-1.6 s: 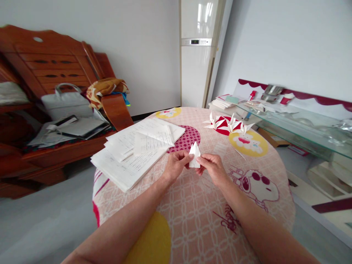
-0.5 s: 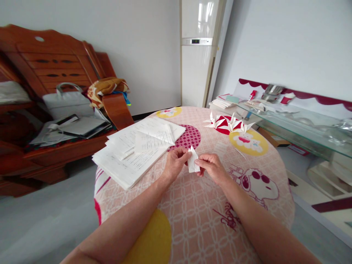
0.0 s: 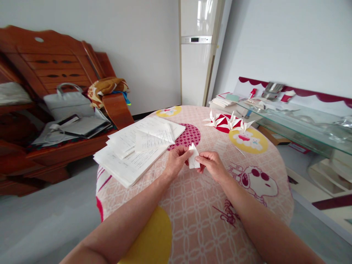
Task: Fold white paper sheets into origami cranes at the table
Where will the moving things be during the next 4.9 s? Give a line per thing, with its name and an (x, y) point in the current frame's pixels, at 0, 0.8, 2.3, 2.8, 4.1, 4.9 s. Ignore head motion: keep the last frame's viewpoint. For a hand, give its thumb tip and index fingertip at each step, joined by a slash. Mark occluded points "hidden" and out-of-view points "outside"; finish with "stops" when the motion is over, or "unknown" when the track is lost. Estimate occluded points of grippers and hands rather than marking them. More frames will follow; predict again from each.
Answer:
white paper origami crane: (194, 157) (195, 149) (198, 153) (198, 154) (197, 156) (194, 153)
left hand: (193, 152)/(190, 157) (198, 157)/(197, 155) (199, 161)/(199, 151) (199, 162)/(197, 155) (200, 157)/(198, 152) (191, 153)/(196, 153)
right hand: (195, 157)/(197, 165) (196, 156)/(195, 147) (197, 156)/(192, 150) (198, 158)/(193, 151) (195, 157)/(192, 151) (196, 156)/(193, 148)

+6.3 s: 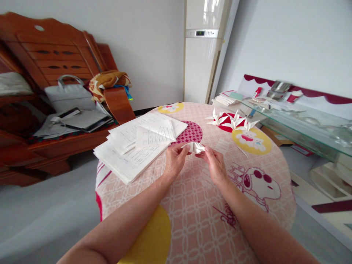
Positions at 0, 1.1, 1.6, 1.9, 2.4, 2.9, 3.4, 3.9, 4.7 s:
left hand: (191, 145)/(193, 146) (195, 147)/(197, 149) (197, 148)/(199, 149) (201, 148)/(201, 151) (194, 144)/(196, 150) stops
right hand: (205, 148)/(196, 147) (205, 149)/(202, 152) (206, 149)/(202, 149) (206, 148)/(200, 151) (208, 145)/(202, 150) stops

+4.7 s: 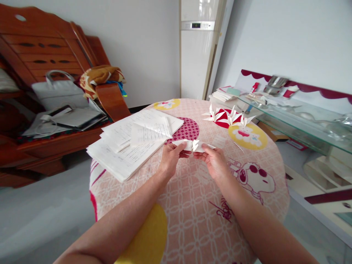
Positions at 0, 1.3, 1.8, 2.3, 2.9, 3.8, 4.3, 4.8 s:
left hand: (189, 142)/(190, 147) (189, 143)/(190, 148) (189, 141)/(191, 144) (189, 141)/(192, 144) (190, 143)/(192, 148) (188, 143)/(190, 146) (189, 155)/(197, 141) (185, 151)/(189, 150)
right hand: (201, 145)/(199, 146) (201, 147)/(199, 149) (203, 143)/(200, 144) (205, 141)/(202, 143) (203, 145)/(200, 148) (204, 143)/(202, 147) (204, 147)/(202, 152) (206, 150)/(200, 138)

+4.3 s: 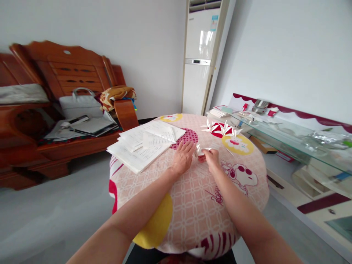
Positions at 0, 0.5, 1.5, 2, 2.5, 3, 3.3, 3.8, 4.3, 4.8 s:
white paper origami crane: (199, 150) (192, 147) (195, 148) stops
left hand: (189, 156)/(196, 145) (186, 153)/(190, 153) (188, 154)/(192, 154) (188, 154)/(192, 153) (192, 153)/(193, 154) (191, 153)/(194, 153) (189, 153)/(194, 151) (188, 155)/(195, 154) (189, 154)/(195, 153) (186, 155)/(190, 150)
right hand: (201, 150)/(200, 154) (203, 153)/(199, 143) (199, 153)/(196, 154) (199, 153)/(196, 154) (199, 153)/(196, 154) (197, 152)/(196, 153) (198, 154)/(195, 152) (200, 153)/(195, 154) (198, 154)/(195, 158) (202, 154)/(198, 149)

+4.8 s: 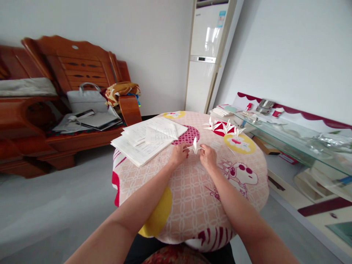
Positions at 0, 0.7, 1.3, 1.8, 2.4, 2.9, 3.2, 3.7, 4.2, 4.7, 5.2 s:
white paper origami crane: (195, 147) (193, 154) (196, 153) stops
left hand: (187, 151)/(191, 146) (186, 149)/(187, 150) (195, 154)/(195, 153) (195, 153)/(196, 153) (195, 152)/(195, 153) stops
right hand: (203, 151)/(199, 146) (207, 154)/(198, 150) (197, 153)/(195, 154) (196, 154)/(195, 156) (195, 155)/(195, 156) (196, 156)/(195, 155) (196, 156)/(195, 156) (197, 155)/(195, 155) (197, 152)/(197, 156) stops

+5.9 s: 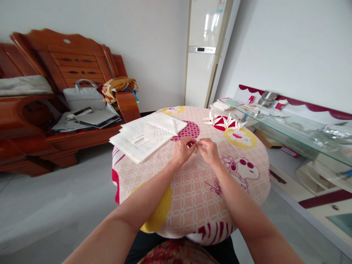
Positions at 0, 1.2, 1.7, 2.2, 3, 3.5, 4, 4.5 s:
left hand: (193, 145)/(196, 144) (196, 144)/(196, 145) (195, 144)/(196, 146) (194, 141)/(194, 143) (188, 147)/(194, 144) (185, 146)/(189, 144) (190, 142)/(190, 148) (198, 148)/(196, 149)
right hand: (198, 145)/(196, 148) (198, 145)/(196, 147) (198, 144)/(197, 149) (199, 143)/(197, 144) (204, 143)/(201, 142) (202, 143)/(201, 148) (204, 144)/(203, 145) (206, 141)/(204, 143)

